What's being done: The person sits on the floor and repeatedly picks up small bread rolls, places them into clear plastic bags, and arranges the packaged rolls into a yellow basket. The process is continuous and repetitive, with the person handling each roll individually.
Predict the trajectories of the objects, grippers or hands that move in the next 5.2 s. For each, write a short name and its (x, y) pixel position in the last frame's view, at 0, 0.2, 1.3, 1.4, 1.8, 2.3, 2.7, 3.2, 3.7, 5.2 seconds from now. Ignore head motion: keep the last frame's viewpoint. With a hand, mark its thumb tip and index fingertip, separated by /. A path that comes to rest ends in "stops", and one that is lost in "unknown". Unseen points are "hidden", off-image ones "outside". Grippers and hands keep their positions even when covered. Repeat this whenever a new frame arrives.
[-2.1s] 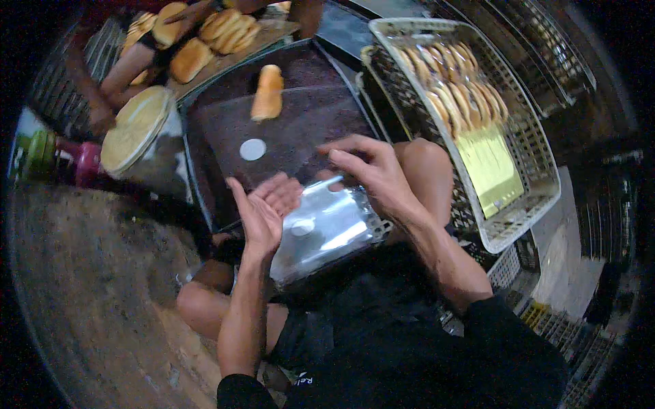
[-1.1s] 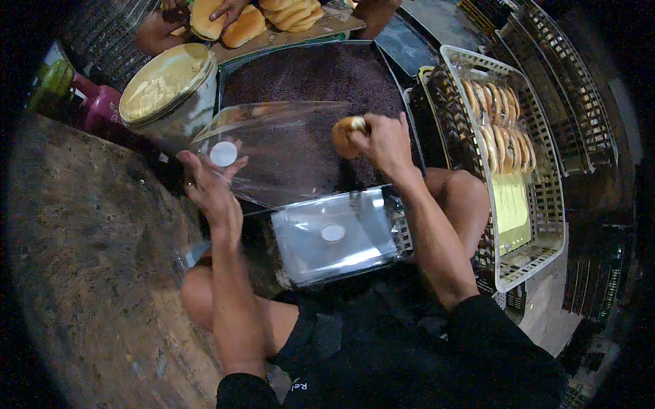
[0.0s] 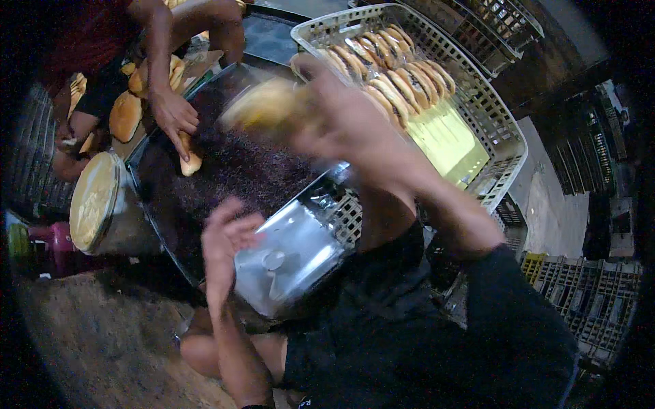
golden bread roll: (264, 108) (428, 122) hidden hidden hidden hidden hidden (416, 152) (416, 152) hidden
clear plastic bag: (264, 108) (428, 122) hidden hidden hidden hidden hidden (416, 152) (416, 152) hidden
golden bread roll: (188, 153) (188, 153) (188, 153) (191, 130) (221, 169) (192, 214) (178, 201) (422, 24) hidden hidden
clear plastic bag: hidden hidden (145, 211) (135, 218) (174, 208) (206, 197) (187, 195) (423, 25) hidden hidden
clear plastic bag: hidden hidden hidden hidden hidden hidden hidden hidden (205, 170) (132, 229)
left hand: (214, 219)/(239, 208) (301, 249)/(278, 257) (107, 269)/(118, 255) (106, 281)/(118, 258) (117, 263)/(132, 240) (168, 230)/(165, 202) (176, 213)/(181, 191) (307, 253)/(281, 264) (222, 206)/(241, 203) (116, 266)/(124, 242)
right hand: (288, 156)/(266, 114) (433, 135)/(441, 103) (202, 165)/(219, 132) (212, 150)/(225, 126) (249, 150)/(256, 121) (235, 156)/(242, 134) (217, 205)/(191, 167) (425, 16)/(436, 12) (252, 176)/(248, 171) (210, 179)/(233, 133)

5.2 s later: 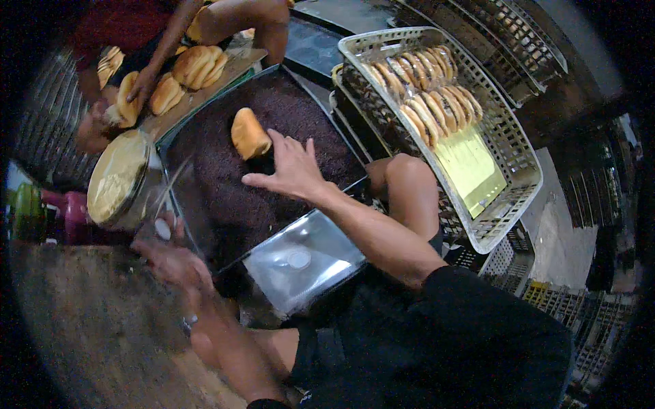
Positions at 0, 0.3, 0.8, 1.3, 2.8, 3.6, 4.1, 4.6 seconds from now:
golden bread roll: (249, 134) (254, 123) (307, 160) (260, 185) hidden hidden hidden hidden
clear plastic bag: (164, 204) (174, 204) (195, 203) (249, 185) hidden hidden hidden hidden
golden bread roll: (128, 99) (128, 99) (128, 99) (128, 99) (128, 99) (246, 142) (266, 174) (313, 148)
clear plastic bag: hidden hidden hidden hidden (293, 180) (186, 202) (256, 170) (284, 147)
left hand: (140, 237)/(152, 215) (133, 247)/(143, 226) (151, 236)/(158, 219) (207, 205)/(223, 179) (231, 198)/(256, 194) (134, 245)/(146, 220) (193, 209)/(211, 177) (243, 206)/(255, 171)
right hand: (253, 171)/(281, 132) (256, 136)/(269, 116) (329, 154)/(334, 107) (278, 176)/(287, 136) (338, 182)/(331, 193) (272, 135)/(279, 128) (309, 138)/(310, 116) (333, 175)/(322, 133)

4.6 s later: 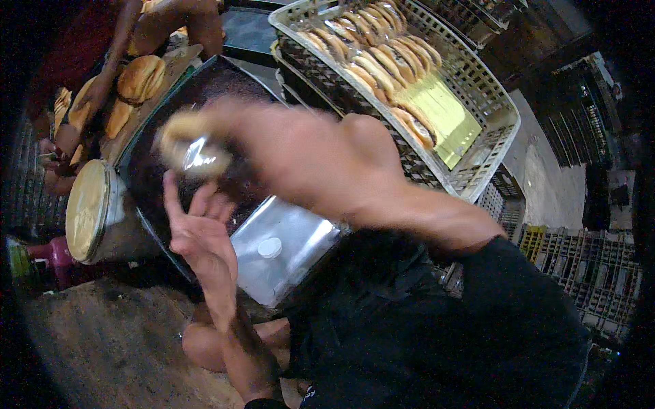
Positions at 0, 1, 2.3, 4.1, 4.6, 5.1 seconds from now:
golden bread roll: (84, 104) (84, 104) (177, 133) hidden hidden hidden
clear plastic bag: hidden hidden hidden hidden (220, 197) (98, 267)
left hand: (176, 220)/(190, 180) (294, 232)/(283, 252) (113, 285)/(120, 268) (287, 223)/(280, 239) (170, 213)/(192, 207) (113, 294)/(118, 271)
right hand: (255, 160)/(225, 121) (393, 39)/(399, 34) (195, 116)/(189, 105) (334, 50)/(333, 29) (262, 164)/(265, 168) (181, 163)/(210, 118)

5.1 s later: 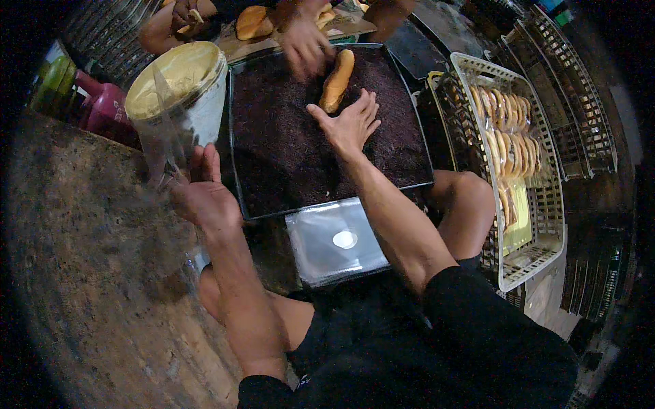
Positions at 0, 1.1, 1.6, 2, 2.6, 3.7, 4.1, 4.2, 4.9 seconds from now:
golden bread roll: (337, 81) (442, 145) (372, 147) (383, 148) (393, 151) hidden hidden hidden hidden
clear plastic bag: (164, 133) (325, 136) (330, 136) (342, 134) (356, 140) hidden hidden hidden hidden
golden bread roll: hidden hidden (359, 80) (359, 80) (359, 80) (359, 80) (359, 80) (359, 80) (372, 128)
clear plastic bag: hidden hidden hidden hidden hidden (383, 164) (327, 139) (298, 118) (293, 123)
left hand: (163, 170)/(180, 152) (250, 138)/(278, 133) (292, 141)/(270, 126) (338, 153)/(318, 128) (294, 148)/(316, 136) (338, 168)/(351, 180) (256, 131)/(268, 140) (219, 122)/(233, 130) (199, 146)/(226, 131)
right hand: (315, 107)/(366, 92) (479, 127)/(463, 103) (409, 137)/(415, 112) (416, 131)/(422, 112) (383, 189)/(403, 154) (427, 176)/(416, 174) (383, 141)/(382, 146) (372, 104)/(383, 102) (393, 126)/(404, 105)

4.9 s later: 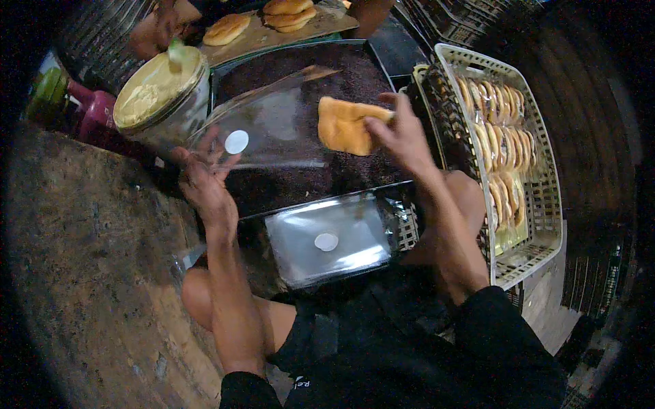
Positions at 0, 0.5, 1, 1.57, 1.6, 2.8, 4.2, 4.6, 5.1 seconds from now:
golden bread roll: (350, 126) (325, 141) (316, 131) hidden hidden hidden hidden hidden hidden
clear plastic bag: (266, 125) (318, 141) (325, 136) hidden hidden hidden hidden hidden hidden
golden bread roll: hidden outside outside outside outside (318, 79) (322, 140) (553, 182) hidden
clear plastic bag: hidden hidden hidden (347, 221) (351, 215) (189, 149) (340, 146) (543, 175) hidden
left hand: (173, 152)/(202, 136) (249, 150)/(261, 122) (285, 175)/(292, 135) (356, 227)/(340, 233) (355, 221)/(339, 226) (178, 164)/(197, 147) (287, 159)/(287, 144) (354, 241)/(324, 240) (339, 192)/(338, 198)
right hand: (371, 122)/(383, 100) (372, 136)/(378, 108) (364, 176)/(377, 119) (493, 160)/(501, 138) (464, 173)/(471, 148) (326, 97)/(345, 88) (322, 183)/(333, 129) (539, 187)/(549, 176) (421, 167)/(417, 149)

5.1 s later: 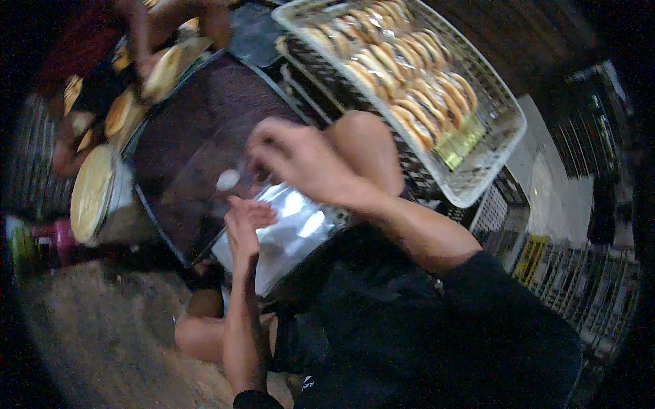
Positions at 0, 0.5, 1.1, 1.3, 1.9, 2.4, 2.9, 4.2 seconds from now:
golden bread roll: (164, 72) (164, 72) (200, 125) (209, 153) (174, 182) (192, 173) (468, 75) hidden
clear plastic bag: (233, 176) (161, 200) (131, 216) (162, 187) (185, 180) (207, 170) (467, 75) hidden
left hand: (247, 197)/(255, 201) (118, 236)/(129, 225) (116, 251)/(122, 228) (119, 235)/(124, 220) (174, 198)/(167, 178) (176, 196)/(204, 169) (297, 223)/(283, 242) (121, 239)/(126, 221)
right hand: (270, 140)/(272, 122) (214, 142)/(230, 119) (218, 111)/(229, 97) (226, 135)/(233, 123) (205, 134)/(210, 120) (240, 184)/(213, 139) (464, 74)/(470, 59) (188, 149)/(221, 101)

